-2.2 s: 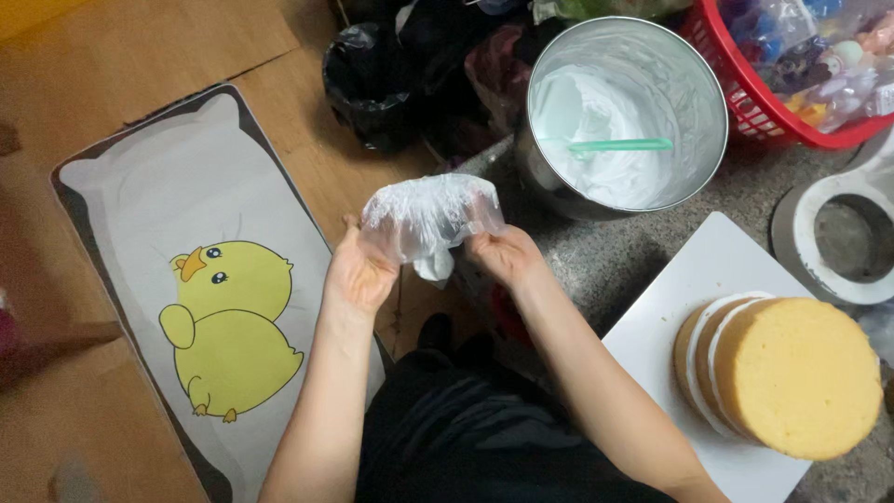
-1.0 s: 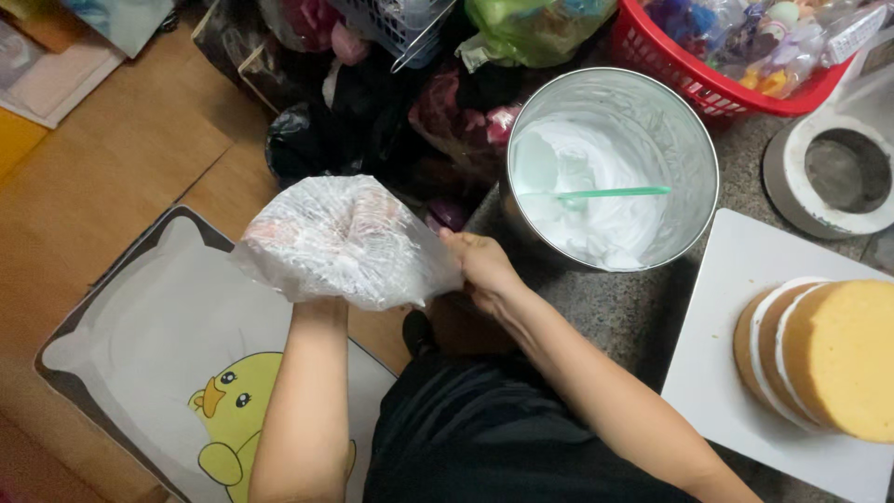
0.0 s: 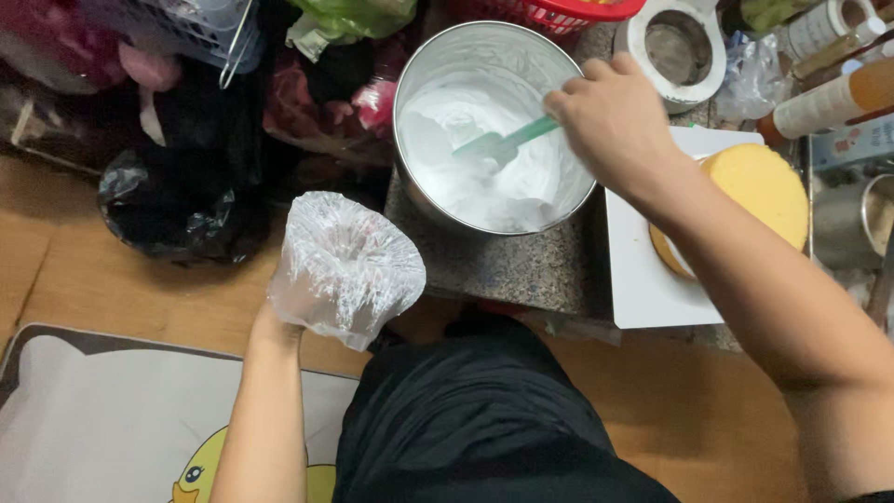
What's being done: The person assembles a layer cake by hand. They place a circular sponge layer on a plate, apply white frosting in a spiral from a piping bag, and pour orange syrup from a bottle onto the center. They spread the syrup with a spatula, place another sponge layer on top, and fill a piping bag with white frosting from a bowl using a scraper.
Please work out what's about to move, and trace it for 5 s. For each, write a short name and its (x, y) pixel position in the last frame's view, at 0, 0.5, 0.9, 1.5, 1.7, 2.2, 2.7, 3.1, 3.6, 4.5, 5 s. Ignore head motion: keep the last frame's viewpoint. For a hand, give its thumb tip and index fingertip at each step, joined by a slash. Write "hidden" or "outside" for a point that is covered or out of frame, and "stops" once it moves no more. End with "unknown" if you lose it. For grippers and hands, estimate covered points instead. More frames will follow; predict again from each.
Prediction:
clear plastic piping bag: (349, 265) (361, 261) (360, 259) (382, 239) (377, 227) (336, 225) (360, 238) (374, 248) (379, 252) (352, 207) (316, 214)
green plastic spatula: (510, 140) (561, 194) (554, 218) (472, 186) (423, 195) (494, 158) (480, 97) (452, 124) (514, 148) (425, 201) (524, 106)
left hand: (359, 260)/(335, 216) (384, 262)/(364, 219) (384, 263)/(362, 221) (406, 256)/(379, 216) (426, 244)/(396, 206) (366, 251)/(339, 239) (382, 262)/(357, 225) (394, 271)/(368, 227) (391, 284)/(367, 238) (421, 216)/(367, 175) (359, 227)/(310, 183)
right hand: (570, 115)/(563, 116) (619, 171)/(616, 178) (597, 213)/(593, 216) (554, 184)/(547, 167) (528, 215)/(485, 182) (599, 158)/(573, 144) (553, 102)/(520, 82) (504, 113)/(497, 108) (556, 135)/(544, 129) (530, 234)/(470, 195) (612, 94)/(583, 98)

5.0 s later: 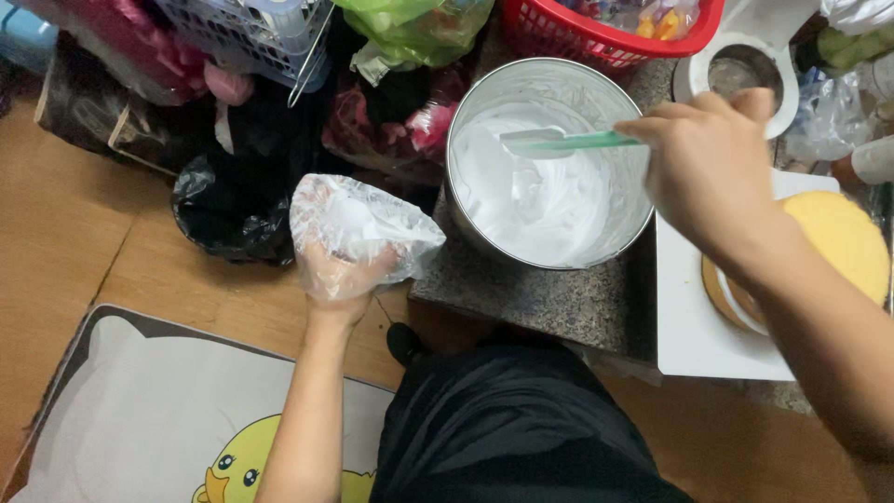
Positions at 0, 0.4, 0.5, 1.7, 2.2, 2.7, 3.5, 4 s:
clear plastic piping bag: (360, 235) (389, 244) (391, 246) (392, 237) (387, 244) (374, 279) (397, 343) (489, 365)
green plastic spatula: (566, 141) (517, 166) (515, 186) (508, 221) (542, 178) (570, 162) stops
left hand: (400, 249)/(356, 206) (424, 269)/(370, 211) (426, 269)/(369, 209) (354, 220)/(379, 190) (350, 240)/(370, 199) (358, 280)/(350, 237) (391, 336)/(372, 306) (456, 401)/(456, 385)
right hand: (656, 133)/(626, 135) (558, 168)/(550, 172) (562, 181)/(540, 179) (627, 242)/(577, 227) (578, 175)/(581, 175) (437, 192)/(410, 205) (476, 265)/(478, 294) (538, 305)/(499, 335)

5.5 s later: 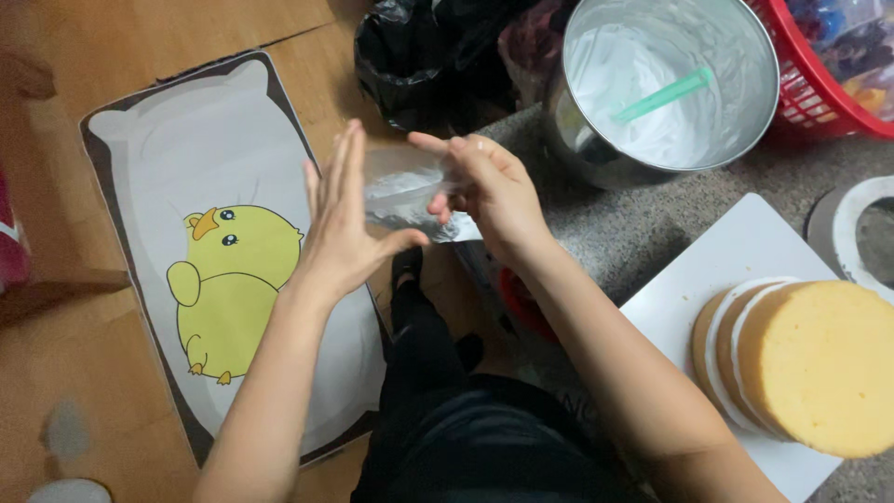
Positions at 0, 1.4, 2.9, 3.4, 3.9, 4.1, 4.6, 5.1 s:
clear plastic piping bag: (412, 193) (454, 180) (397, 126) (556, 185) (621, 272) (759, 357) outside outside
left hand: (387, 199)/(352, 153) (429, 177)/(376, 174) (428, 170)/(433, 221) (560, 225)/(526, 171) (792, 408)/(764, 382) outside outside outside
right hand: (462, 140)/(448, 162) (445, 197)/(436, 192) (404, 201)/(415, 147) (479, 232)/(471, 206) (728, 272)/(716, 216) (886, 456)/(859, 360) outside outside

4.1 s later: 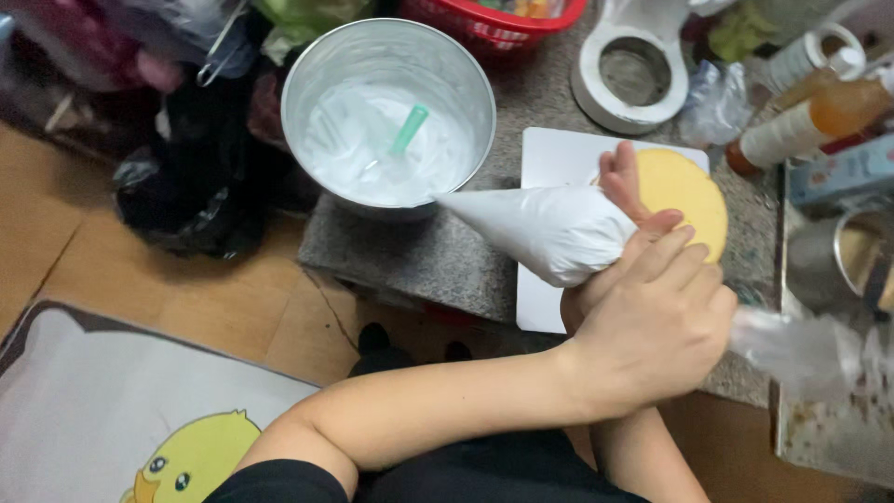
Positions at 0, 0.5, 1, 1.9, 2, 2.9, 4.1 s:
clear plastic piping bag: (556, 231) (707, 323) (850, 393) (775, 365) (769, 359) (749, 346) (751, 358)
round layered sponge cake: (676, 203) (676, 203) (676, 203) (676, 203) (676, 203) (657, 200) (629, 206)
white square cake board: (601, 210) (601, 210) (601, 210) (601, 210) (601, 210) (688, 235) (660, 242)
left hand: (725, 321)/(730, 287) (722, 375)/(787, 258) (893, 369)/(886, 404) (659, 334)/(651, 331) (652, 332)/(646, 329) (540, 264)/(557, 271) (502, 247)/(541, 257)
right hand: (661, 235)/(608, 177) (733, 332)/(708, 300) (893, 430)/outside (875, 407)/(834, 386) (870, 397)/(826, 379) (843, 358)/(794, 363) (853, 369)/(798, 378)

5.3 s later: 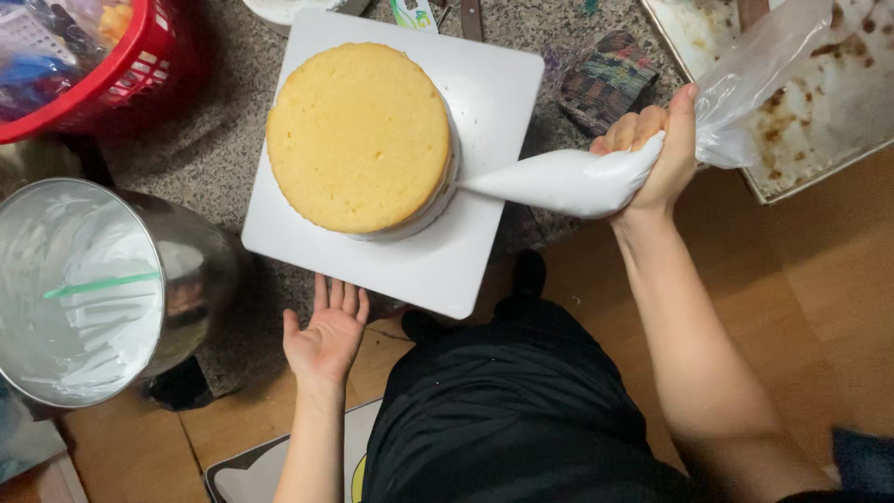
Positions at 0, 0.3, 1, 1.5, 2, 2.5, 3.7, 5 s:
clear plastic piping bag: (587, 182) (584, 180) (588, 176) (583, 176) (578, 176) (584, 178) (615, 176) (559, 149)
round layered sponge cake: (362, 140) (364, 137) (365, 134) (364, 136) (362, 131) (363, 132) (367, 129) (344, 155)
left hand: (284, 309)/(324, 265) (294, 303)/(341, 268) (305, 300)/(353, 265) (310, 295)/(352, 264) (321, 293)/(369, 262) (308, 292)/(352, 255) (789, 260)/(784, 208) (292, 307)/(304, 267)
right hand: (700, 89)/(657, 155) (702, 91)/(659, 156) (705, 85)/(662, 149) (698, 87)/(658, 151) (691, 87)/(655, 150) (704, 86)/(660, 156) (711, 147)/(648, 145) (652, 59)/(616, 122)

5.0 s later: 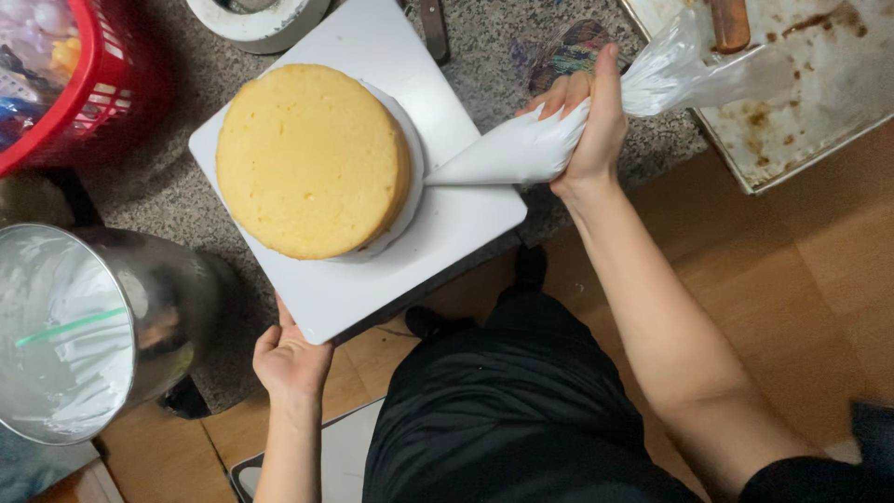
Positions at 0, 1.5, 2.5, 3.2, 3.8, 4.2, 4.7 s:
clear plastic piping bag: (528, 149) (544, 159) (545, 157) (564, 165) (534, 174) stops
round layered sponge cake: (316, 162) (321, 170) (327, 159) (339, 152) (348, 142) stops
white square cake board: (358, 170) (366, 182) (366, 165) (368, 160) (380, 163) stops
left hand: (272, 323)/(282, 281) (298, 311)/(339, 276) (307, 305)/(335, 278) (333, 294)/(381, 269) (312, 288)/(382, 267) (242, 316)/(268, 264) (277, 310)/(313, 271)
right hand: (619, 48)/(586, 117) (630, 52)/(607, 123) (635, 57)/(614, 128) (640, 88)/(597, 92) (636, 80)/(594, 150) (638, 68)/(601, 142) (636, 63)/(603, 137)

